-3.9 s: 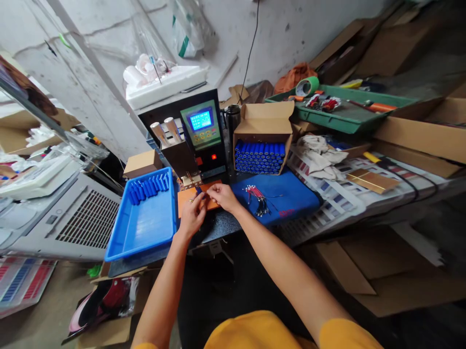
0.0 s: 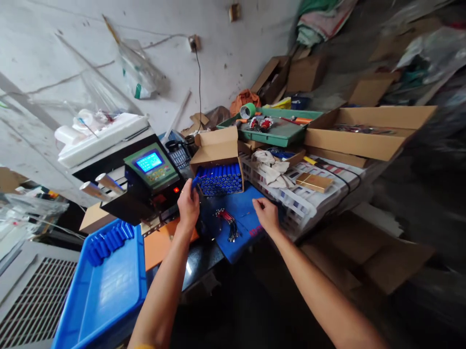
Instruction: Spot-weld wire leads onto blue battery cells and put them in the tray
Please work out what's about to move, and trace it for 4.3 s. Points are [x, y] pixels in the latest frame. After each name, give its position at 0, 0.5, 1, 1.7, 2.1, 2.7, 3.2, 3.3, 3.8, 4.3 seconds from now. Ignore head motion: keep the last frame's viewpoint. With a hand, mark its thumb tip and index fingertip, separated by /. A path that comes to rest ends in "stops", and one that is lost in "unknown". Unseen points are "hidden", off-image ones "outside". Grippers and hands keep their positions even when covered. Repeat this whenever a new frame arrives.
thin wire lead: hidden hidden hidden hidden [212, 199] [171, 238] [161, 238] [162, 237] [163, 234] [169, 229]
left hand: [195, 189]/[193, 179] [203, 183]/[204, 169] [200, 257]/[202, 248] [196, 264]/[200, 257] [187, 257]/[188, 249] [170, 248]/[175, 248] [142, 250]/[145, 247] [125, 249]/[125, 244] [95, 259]/[93, 250] [152, 243]/[153, 238]
right hand: [254, 198]/[254, 205] [253, 202]/[252, 206] [237, 203]/[236, 206] [217, 201]/[221, 205] [207, 193]/[214, 197] [168, 233]/[174, 234] [160, 240]/[167, 240] [162, 237]/[168, 237] [163, 235]/[169, 237] [166, 226]/[172, 227]

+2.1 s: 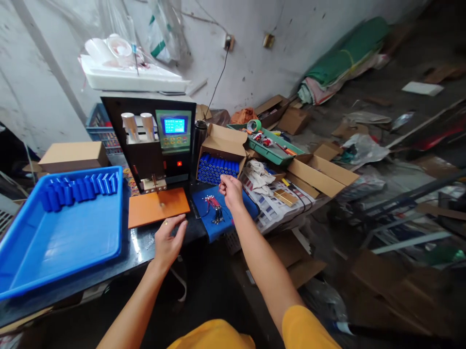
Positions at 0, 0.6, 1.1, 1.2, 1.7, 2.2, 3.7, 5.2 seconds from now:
blue battery cell: hidden hidden hidden hidden hidden [141, 200] [157, 196] [161, 196]
thin wire lead: [221, 181] [177, 202] [161, 200] [161, 199] [161, 198] [170, 195] [161, 191] hidden
left hand: [185, 222]/[186, 217] [171, 211]/[173, 213] [136, 206]/[137, 204] [110, 201]/[110, 197] [59, 202]/[55, 192] [147, 203]/[147, 199] [163, 199]/[165, 195] [157, 206]/[156, 202]
right hand: [220, 175]/[223, 180] [178, 196]/[179, 199] [162, 201]/[165, 204] [162, 200]/[165, 202] [163, 198]/[165, 202] [170, 190]/[172, 194] [161, 188]/[160, 191] [166, 193]/[171, 202]

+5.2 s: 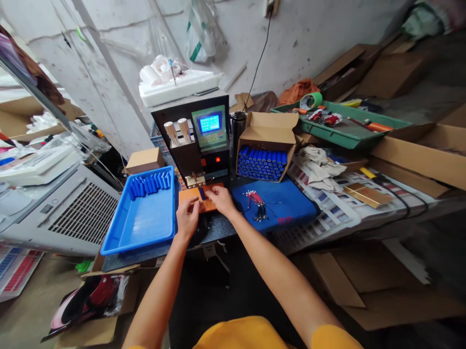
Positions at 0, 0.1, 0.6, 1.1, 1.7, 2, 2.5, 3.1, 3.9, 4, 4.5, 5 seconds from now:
left hand: [199, 201]/[199, 197] [204, 207]/[204, 206] [204, 205]/[206, 208] [206, 206]/[205, 197] [203, 198]/[203, 196] [204, 196]/[203, 197] [204, 196]/[203, 192] [203, 196]/[203, 192] [203, 196]/[202, 192] [203, 196]/[202, 192] [204, 195]/[203, 191] [207, 202]/[205, 196]
right hand: [207, 190]/[211, 198] [207, 190]/[211, 198] [205, 196]/[207, 199] [208, 194]/[209, 197] [210, 188]/[214, 195] [210, 187]/[213, 194] [204, 185]/[205, 190] [201, 187]/[202, 191] [202, 187]/[202, 190] [202, 187]/[202, 190] [202, 187]/[202, 190] [252, 181]/[251, 186]

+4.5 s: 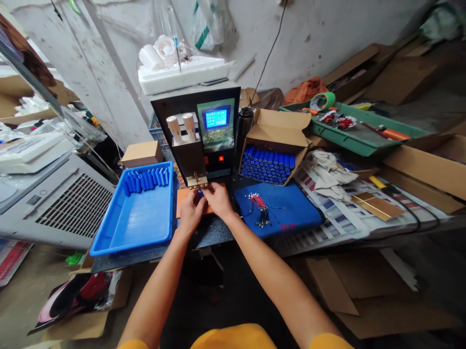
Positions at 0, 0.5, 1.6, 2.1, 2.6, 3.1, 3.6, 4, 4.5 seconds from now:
thin wire lead: hidden hidden hidden hidden hidden hidden hidden [260, 189] [228, 210]
left hand: [204, 197]/[203, 192] [207, 204]/[205, 198] [255, 166]/[261, 150] [225, 238]/[236, 228] [208, 238]/[209, 233] [208, 236]/[210, 232] [208, 238]/[210, 233] [222, 229]/[223, 224] [226, 216]/[227, 218]
right hand: [202, 188]/[202, 191] [257, 185]/[255, 189] [294, 195]/[288, 199] [291, 195]/[286, 198] [272, 195]/[268, 197] [248, 197]/[247, 199] [264, 177]/[265, 184] [261, 181]/[262, 187] [228, 198]/[230, 203]

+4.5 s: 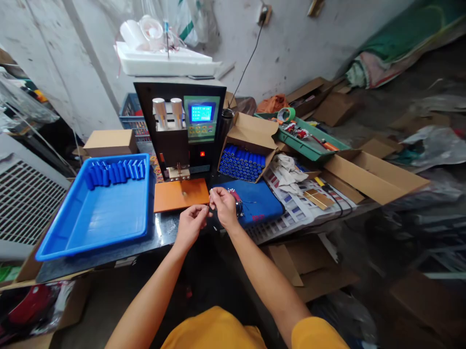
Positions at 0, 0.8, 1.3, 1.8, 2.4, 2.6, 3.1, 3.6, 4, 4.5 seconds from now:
blue battery cell: hidden hidden hidden hidden [149, 186] [180, 188] stops
thin wire lead: [210, 202] [185, 192] [185, 192] [184, 190] [189, 189] [196, 188] [188, 181] hidden hidden hidden
left hand: [208, 207]/[208, 209] [145, 194]/[145, 193] [88, 178]/[86, 171] [98, 188]/[102, 183] [149, 189]/[147, 185] [183, 190]/[181, 187] [187, 190]/[185, 184] stops
right hand: [211, 190]/[211, 195] [186, 192]/[189, 195] [185, 191]/[187, 194] [187, 191]/[187, 194] [191, 187]/[192, 190] [197, 185]/[198, 187] [189, 180]/[189, 183] [184, 180]/[183, 182] stops

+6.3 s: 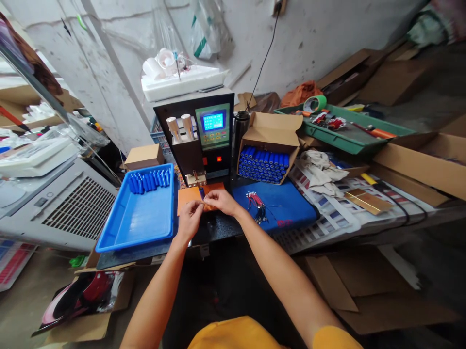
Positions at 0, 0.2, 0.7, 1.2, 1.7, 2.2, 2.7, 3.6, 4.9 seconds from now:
left hand: [203, 205]/[204, 209] [204, 203]/[205, 206] [206, 198]/[206, 194] [206, 200]/[204, 196] [206, 197]/[206, 193] stops
right hand: [204, 200]/[205, 201] [204, 200]/[205, 202] [210, 200]/[213, 203] [213, 199]/[217, 203] [210, 186]/[213, 191] [209, 184]/[211, 189] [205, 186]/[207, 191] [203, 186]/[205, 192] [216, 188]/[217, 193]

